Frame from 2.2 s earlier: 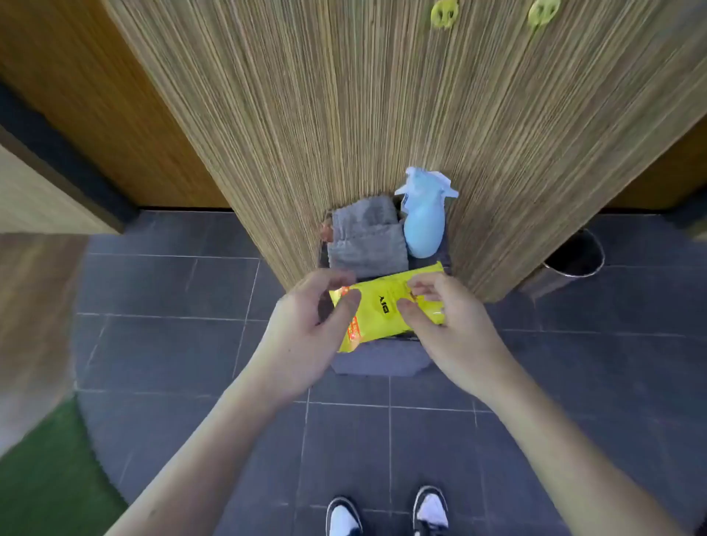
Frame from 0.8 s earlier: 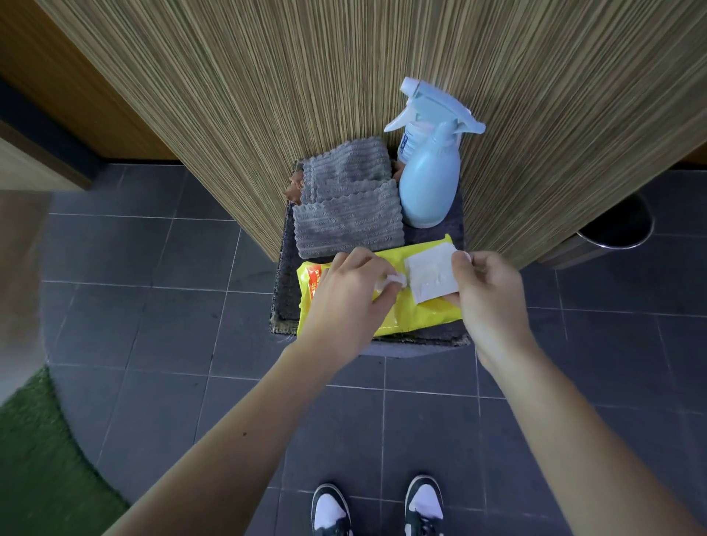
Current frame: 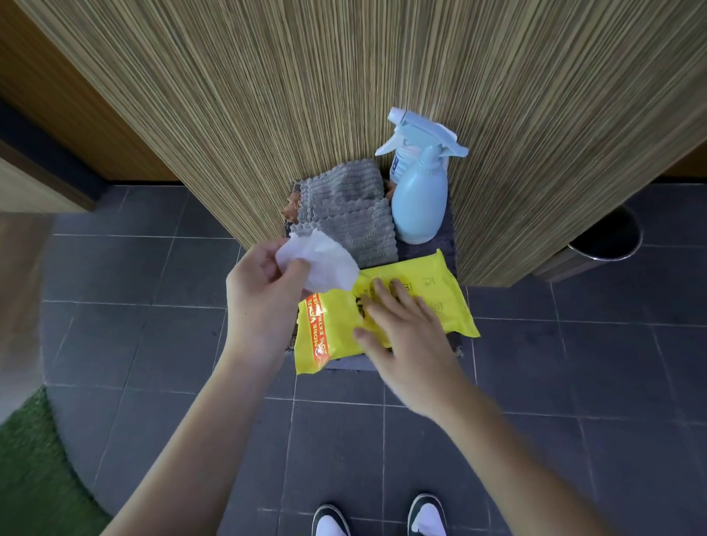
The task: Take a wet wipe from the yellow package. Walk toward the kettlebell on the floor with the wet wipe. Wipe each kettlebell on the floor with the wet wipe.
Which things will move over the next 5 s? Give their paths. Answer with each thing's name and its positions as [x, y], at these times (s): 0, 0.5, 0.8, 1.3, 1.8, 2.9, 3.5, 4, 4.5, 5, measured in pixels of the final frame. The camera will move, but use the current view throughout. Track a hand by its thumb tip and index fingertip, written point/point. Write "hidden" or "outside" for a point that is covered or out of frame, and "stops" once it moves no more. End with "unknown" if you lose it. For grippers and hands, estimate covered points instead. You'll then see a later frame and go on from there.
yellow wet wipe package: [381, 309] [406, 312] [406, 312] hidden hidden hidden hidden hidden hidden hidden
white wet wipe: [319, 261] [416, 274] hidden hidden hidden hidden hidden hidden hidden outside
left hand: [296, 268]/[305, 253] [417, 256]/[431, 251] unknown
right hand: [357, 328]/[360, 307] [499, 303]/[506, 262] unknown

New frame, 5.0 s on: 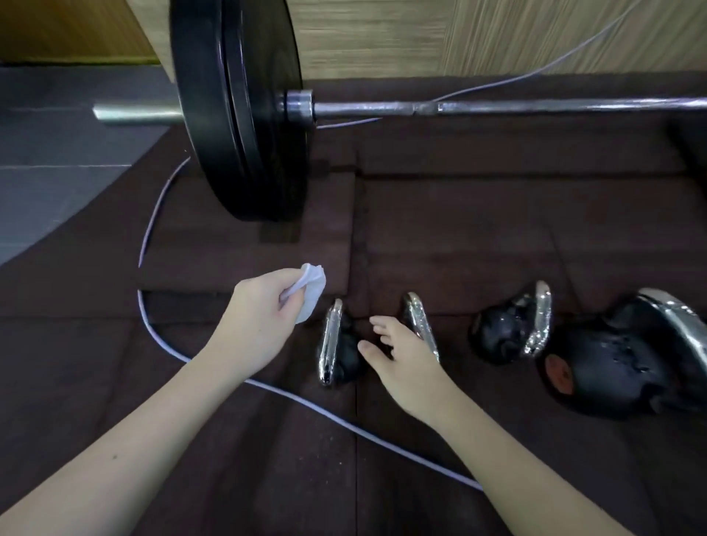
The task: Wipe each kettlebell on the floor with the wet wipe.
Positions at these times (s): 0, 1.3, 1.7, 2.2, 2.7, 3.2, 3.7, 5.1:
white wet wipe: [308, 288] [346, 324] [337, 353] [335, 323] [334, 349] [333, 378] [348, 316] [327, 325]
left hand: [295, 280]/[282, 305] [332, 298]/[333, 310] [340, 348]/[348, 330] [344, 326]/[321, 294] [347, 301]/[338, 296] [340, 373]/[320, 340] [352, 301]/[340, 301] [340, 296]/[335, 298]
right hand: [361, 341]/[369, 315] [348, 355]/[354, 328] stops

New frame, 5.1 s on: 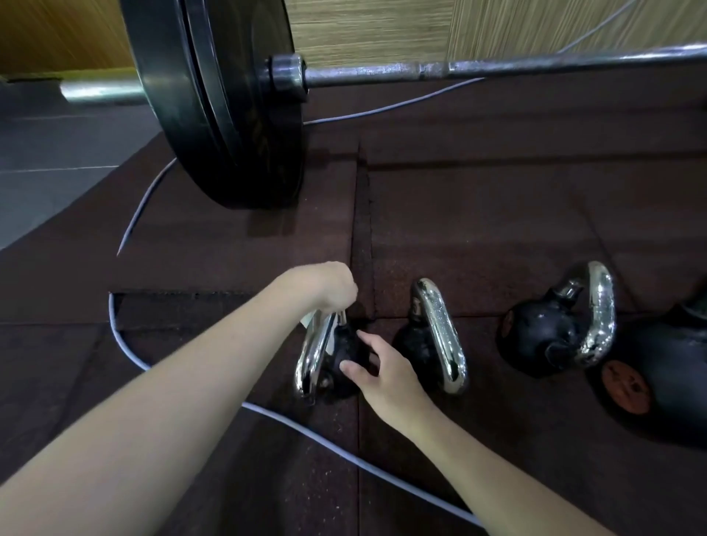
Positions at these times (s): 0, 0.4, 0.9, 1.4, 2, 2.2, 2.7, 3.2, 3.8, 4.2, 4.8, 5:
white wet wipe: [318, 326] [322, 333] [320, 343] [318, 344] [317, 345] [343, 286] [322, 330] [338, 294] [374, 257] [442, 301] [448, 314] [442, 331]
left hand: [333, 288]/[329, 294] [327, 342]/[320, 308] [329, 344]/[309, 304] [343, 287]/[334, 291] [329, 341]/[314, 310] [335, 290]/[326, 292] [335, 342]/[327, 312] [343, 297]/[327, 303] [373, 234]/[370, 257] [465, 304]/[465, 297] [464, 341]/[427, 302] [469, 348]/[436, 318]
right hand: [344, 361]/[359, 327] [344, 365]/[358, 330] [345, 361]/[359, 328] [345, 363]/[359, 330] [343, 362]/[361, 329] [343, 363]/[360, 331] [344, 365]/[360, 332] [340, 363]/[359, 331] [436, 414]/[435, 411] [452, 357]/[456, 320] [442, 362]/[444, 327] [444, 362]/[445, 326]

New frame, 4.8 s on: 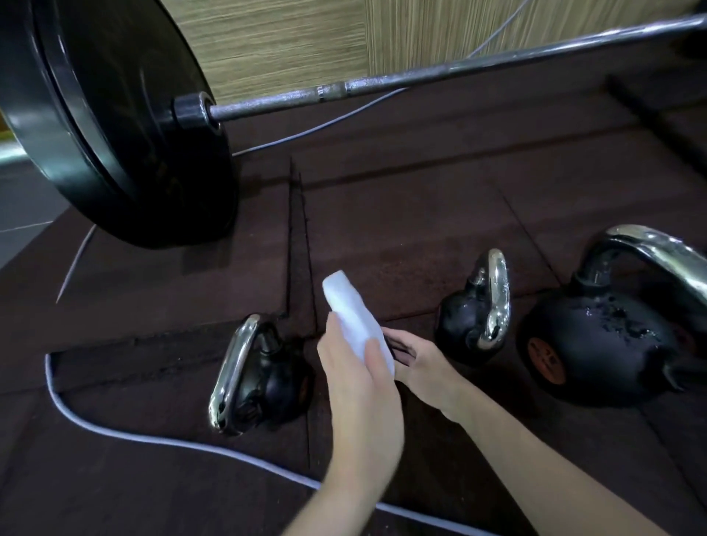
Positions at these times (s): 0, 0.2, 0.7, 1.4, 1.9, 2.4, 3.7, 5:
white wet wipe: [357, 320] [354, 339] [354, 308] [346, 303] [359, 360] [349, 302] [337, 304] [356, 350]
left hand: [373, 345]/[338, 313] [380, 350]/[349, 327] [351, 275]/[365, 309] [351, 283]/[344, 308] [374, 351]/[362, 347] [342, 308]/[336, 314] [347, 296]/[348, 311] [358, 317]/[342, 325]

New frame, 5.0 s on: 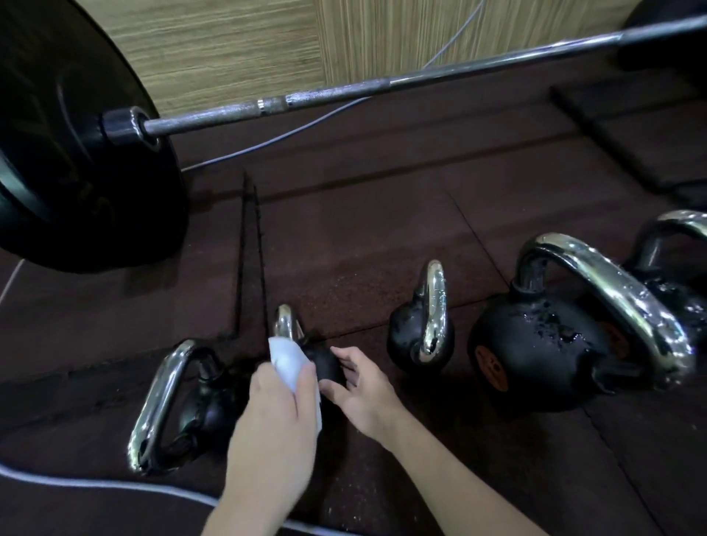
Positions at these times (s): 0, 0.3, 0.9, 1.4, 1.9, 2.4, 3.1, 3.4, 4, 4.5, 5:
white wet wipe: [294, 372] [286, 308] [418, 266] [457, 278] [463, 296] [454, 285] [456, 275] [451, 298] [453, 271] [452, 249] [446, 264]
left hand: [292, 338]/[282, 347] [260, 278]/[280, 308] [421, 244]/[413, 273] [473, 278]/[481, 299] [460, 255]/[460, 299] [451, 257]/[456, 274] [448, 249]/[456, 264] [454, 314]/[458, 285] [450, 284]/[446, 254] [446, 253]/[464, 260] [445, 255]/[448, 248]
right hand: [319, 390]/[328, 355] [329, 394]/[340, 361] [411, 379]/[443, 305] [414, 373]/[430, 310] [413, 375]/[429, 314] [416, 374]/[430, 314] [415, 373]/[437, 308] [421, 352]/[428, 310] [419, 369]/[435, 310] stops

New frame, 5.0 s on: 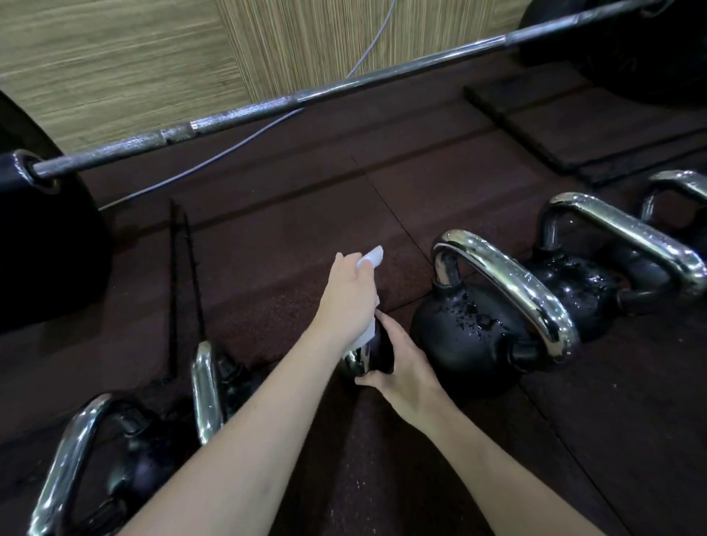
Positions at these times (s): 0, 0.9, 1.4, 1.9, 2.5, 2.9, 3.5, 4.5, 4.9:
white wet wipe: [370, 271] [362, 304] [379, 262] [532, 305] [516, 289] [557, 322] [536, 324] [569, 357] [503, 279]
left hand: [366, 264]/[372, 255] [371, 326]/[358, 276] [376, 238]/[380, 224] [534, 280]/[533, 267] [531, 262]/[494, 264] [563, 322]/[542, 297] [553, 315]/[521, 297] [576, 336]/[539, 324] [517, 237]/[493, 265]
right hand: [360, 383]/[375, 313] [370, 372]/[379, 314] [384, 395]/[392, 337] [483, 406]/[519, 306] [487, 396]/[525, 299] [485, 396]/[524, 301] [484, 392]/[520, 293] [484, 383]/[516, 302] [478, 394]/[510, 300]

